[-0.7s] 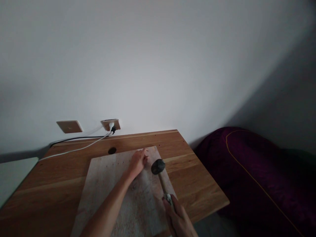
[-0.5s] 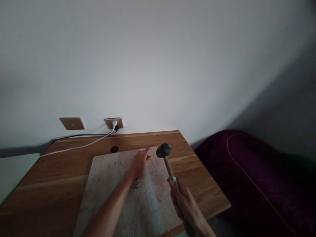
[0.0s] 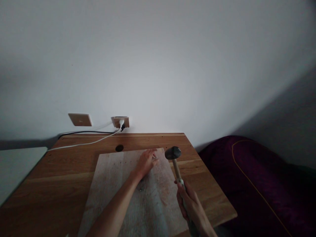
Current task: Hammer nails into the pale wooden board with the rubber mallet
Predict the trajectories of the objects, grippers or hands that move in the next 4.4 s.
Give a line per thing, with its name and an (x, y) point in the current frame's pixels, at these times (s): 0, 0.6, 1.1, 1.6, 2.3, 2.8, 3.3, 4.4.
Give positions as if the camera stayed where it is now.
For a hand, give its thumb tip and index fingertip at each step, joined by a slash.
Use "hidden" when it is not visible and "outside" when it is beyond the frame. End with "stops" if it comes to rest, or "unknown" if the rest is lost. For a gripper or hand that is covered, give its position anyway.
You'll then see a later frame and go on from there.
black rubber mallet with wooden handle: (177, 170) (166, 168) (177, 171) (171, 168) (163, 170) (172, 186) stops
small metal nail: hidden hidden hidden hidden hidden (136, 169) (145, 162) (149, 157)
left hand: (156, 160)/(158, 153) (158, 166)/(154, 146) (155, 159)/(158, 153) (156, 161)/(157, 150) (149, 154)/(151, 143) (132, 173)/(135, 172) (139, 168)/(146, 166) (146, 159)/(148, 161)
right hand: (178, 182)/(177, 187) (167, 176)/(169, 185) (176, 179)/(178, 188) (169, 175)/(169, 186) (164, 177)/(164, 186) (172, 199)/(168, 200) (173, 198)/(166, 199) (175, 199)/(167, 200)

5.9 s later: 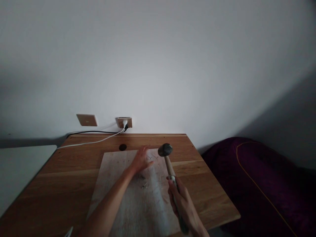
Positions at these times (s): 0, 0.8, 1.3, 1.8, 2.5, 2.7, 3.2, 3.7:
black rubber mallet with wooden handle: (170, 168) (168, 165) (167, 173) (158, 169) (158, 170) (158, 170) (159, 171) (172, 177)
left hand: (152, 161)/(152, 147) (155, 164)/(151, 145) (151, 159)/(152, 158) (152, 162)/(152, 151) (148, 160)/(150, 159) (148, 160)/(150, 159) (147, 159)/(149, 158) (145, 151)/(146, 150)
right hand: (170, 179)/(168, 186) (168, 177)/(166, 181) (165, 184)/(164, 189) (157, 176)/(158, 186) (156, 178)/(157, 186) (157, 179)/(156, 184) (158, 178)/(158, 185) (174, 191)/(169, 187)

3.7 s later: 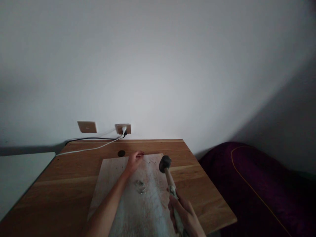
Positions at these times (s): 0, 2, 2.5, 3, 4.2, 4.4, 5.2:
black rubber mallet with wooden handle: (170, 180) hidden (185, 185) (190, 182) hidden hidden (159, 167)
small metal nail: hidden hidden (137, 178) (146, 160) (147, 160) (145, 162) (144, 162)
left hand: (143, 157)/(144, 155) (134, 187)/(140, 186) (133, 181)/(138, 179) (143, 164)/(148, 161) (144, 164)/(149, 163) (143, 165)/(146, 160) (146, 168)/(145, 156)

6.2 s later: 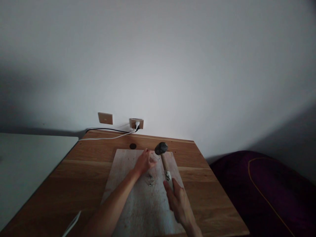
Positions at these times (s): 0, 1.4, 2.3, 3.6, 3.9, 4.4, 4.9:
black rubber mallet with wooden handle: (165, 165) (168, 170) (160, 170) (162, 166) (161, 170) (161, 168) (162, 167)
small metal nail: hidden (153, 157) (149, 153) stops
left hand: (154, 162)/(154, 155) (152, 160)/(153, 161) (145, 155)/(149, 154) stops
right hand: (165, 181)/(166, 190) (166, 184)/(166, 194) (159, 182)/(160, 191) (160, 182)/(161, 188) stops

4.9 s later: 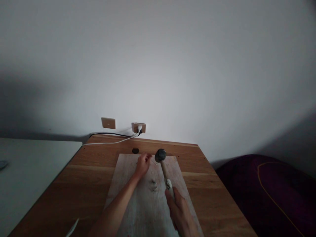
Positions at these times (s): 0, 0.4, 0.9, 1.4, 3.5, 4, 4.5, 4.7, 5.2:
black rubber mallet with wooden handle: (165, 172) (164, 176) (164, 177) (168, 173) hidden (163, 176) (222, 177) (167, 173) (181, 175)

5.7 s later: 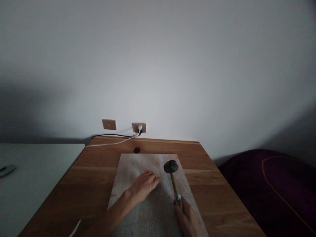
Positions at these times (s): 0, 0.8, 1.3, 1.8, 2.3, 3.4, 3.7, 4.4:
black rubber mallet with wooden handle: (174, 184) (173, 184) (171, 175) (166, 165) (169, 164) (167, 165) stops
left hand: (153, 182)/(159, 183) (151, 163)/(153, 163) (152, 157)/(154, 156) (152, 157)/(154, 157) (152, 158)/(154, 158) (152, 156)/(154, 158) (154, 158)/(155, 155) (152, 156)/(153, 158)
right hand: (174, 201)/(174, 203) (173, 200)/(170, 200) (170, 184)/(172, 192) (168, 170)/(168, 180) (169, 170)/(170, 180) (166, 171)/(169, 181) stops

